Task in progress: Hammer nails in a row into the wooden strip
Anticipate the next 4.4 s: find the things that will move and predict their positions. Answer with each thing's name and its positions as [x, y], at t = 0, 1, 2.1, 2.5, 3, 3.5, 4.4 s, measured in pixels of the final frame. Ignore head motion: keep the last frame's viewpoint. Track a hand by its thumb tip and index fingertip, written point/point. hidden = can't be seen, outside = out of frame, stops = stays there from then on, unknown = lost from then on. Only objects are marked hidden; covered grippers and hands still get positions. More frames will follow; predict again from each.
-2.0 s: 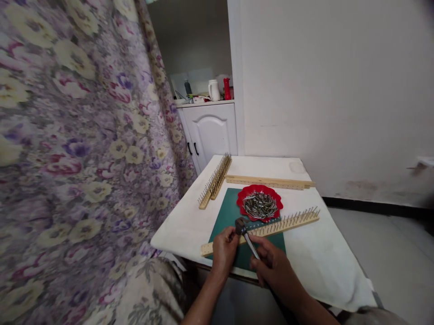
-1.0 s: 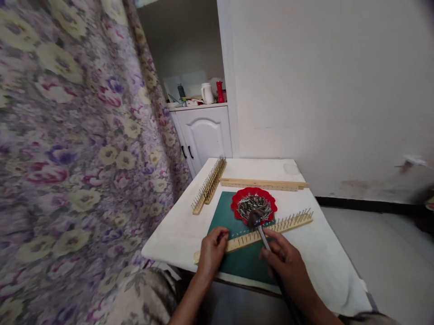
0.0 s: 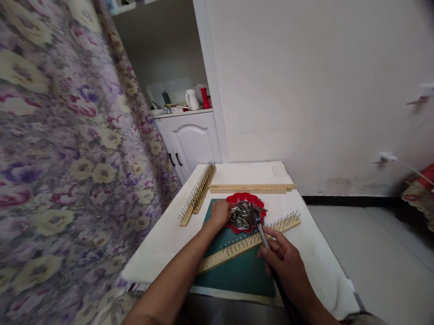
claw hammer with black grip: [267, 246] [271, 252] [261, 265] [259, 265] [250, 275] [239, 283] [244, 278]
small steel nail: [232, 209] [245, 247] [219, 258] [222, 257] stops
left hand: [229, 210]/[230, 213] [244, 251]/[245, 258] [219, 257]/[220, 260] [223, 256]/[224, 261] stops
right hand: [261, 245]/[261, 229] [260, 242]/[264, 222] [253, 263]/[254, 241] [252, 266]/[252, 243] [244, 278]/[242, 253] [237, 295]/[230, 266] [239, 285]/[235, 260]

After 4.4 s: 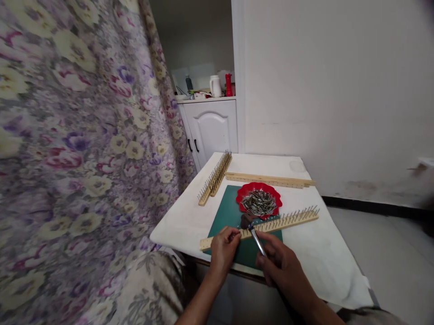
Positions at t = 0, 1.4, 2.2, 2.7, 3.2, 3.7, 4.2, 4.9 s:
claw hammer with black grip: [262, 251] [277, 234] [280, 234] [280, 235] [282, 238] [278, 242] [276, 244] [268, 248]
small steel nail: hidden hidden [247, 195] [244, 194] [262, 238] [261, 240] [228, 233] [233, 232]
left hand: [239, 234]/[241, 236] [242, 198]/[241, 200] [244, 197]/[244, 200] [240, 196]/[242, 198] [260, 239]/[263, 244] [262, 240]/[260, 240] [229, 228]/[230, 230] [233, 230]/[235, 233]
right hand: [257, 255]/[254, 235] [272, 231]/[271, 217] [274, 230]/[273, 216] [275, 232]/[273, 217] [273, 234]/[276, 216] [269, 241]/[272, 221] [268, 241]/[269, 223] [261, 245]/[262, 227]

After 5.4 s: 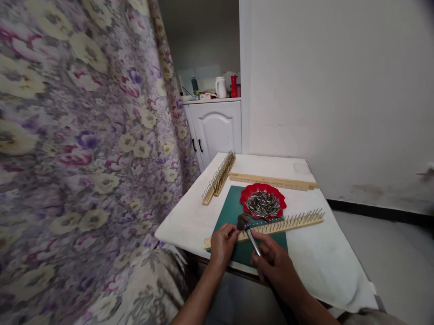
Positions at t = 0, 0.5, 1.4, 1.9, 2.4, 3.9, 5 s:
claw hammer with black grip: [258, 252] [255, 253] [261, 250] [279, 237] [287, 233] [285, 236] [280, 245]
small steel nail: hidden hidden hidden hidden hidden [241, 199] [237, 235]
left hand: [238, 231]/[239, 235] [237, 231]/[239, 237] [238, 232]/[240, 234] [233, 227]/[236, 227] [249, 202]/[250, 204] [240, 201]/[242, 202] [237, 234]/[238, 237]
right hand: [253, 254]/[250, 235] [250, 256]/[246, 236] [256, 250]/[254, 231] [274, 234]/[274, 219] [283, 228]/[281, 215] [279, 230]/[278, 216] [273, 238]/[272, 222]

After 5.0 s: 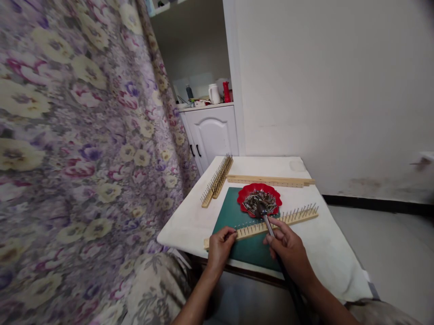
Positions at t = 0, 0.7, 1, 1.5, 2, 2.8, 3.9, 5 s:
claw hammer with black grip: [274, 239] [253, 253] [252, 253] [254, 251] [255, 252] [279, 232] [285, 223] [275, 239]
right hand: [267, 233]/[267, 219] [249, 257]/[244, 239] [248, 257]/[244, 239] [250, 255]/[246, 237] [250, 254]/[247, 236] [274, 226]/[274, 212] [280, 218]/[280, 206] [267, 240]/[268, 219]

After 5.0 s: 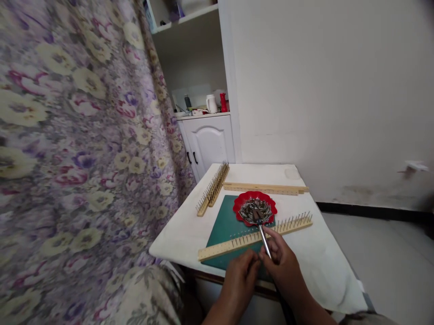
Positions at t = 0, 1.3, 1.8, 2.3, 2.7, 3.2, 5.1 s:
claw hammer with black grip: [268, 250] [260, 254] [244, 261] [242, 260] [240, 263] [241, 263] [272, 236]
small steel nail: [258, 257] [225, 242] [226, 243] [227, 244] [227, 244] [228, 245] hidden
left hand: [259, 262]/[261, 271] [225, 241]/[226, 243] [226, 242]/[228, 243] [227, 243]/[228, 246] [227, 244]/[228, 248] [227, 244]/[229, 247] [247, 202]/[241, 208]
right hand: [261, 251]/[261, 229] [254, 254]/[255, 234] [240, 265]/[238, 244] [236, 265]/[234, 245] [237, 267]/[233, 248] [236, 267]/[233, 247] [266, 233]/[267, 219]

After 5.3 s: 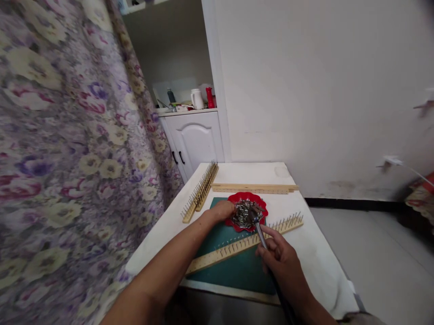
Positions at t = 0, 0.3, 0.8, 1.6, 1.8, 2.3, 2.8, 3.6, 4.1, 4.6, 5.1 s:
claw hammer with black grip: [265, 247] [264, 248] [265, 247] [275, 243] [275, 242] [270, 247] [280, 241] [279, 239] [279, 241] [276, 244] [276, 244]
right hand: [259, 246]/[259, 227] [258, 247]/[257, 228] [259, 245]/[260, 227] [269, 238]/[269, 222] [268, 239]/[269, 222] [260, 243]/[265, 222] [271, 236]/[275, 217] [272, 234]/[274, 217] [270, 237]/[272, 219] [268, 238]/[269, 221] [266, 237]/[269, 219]

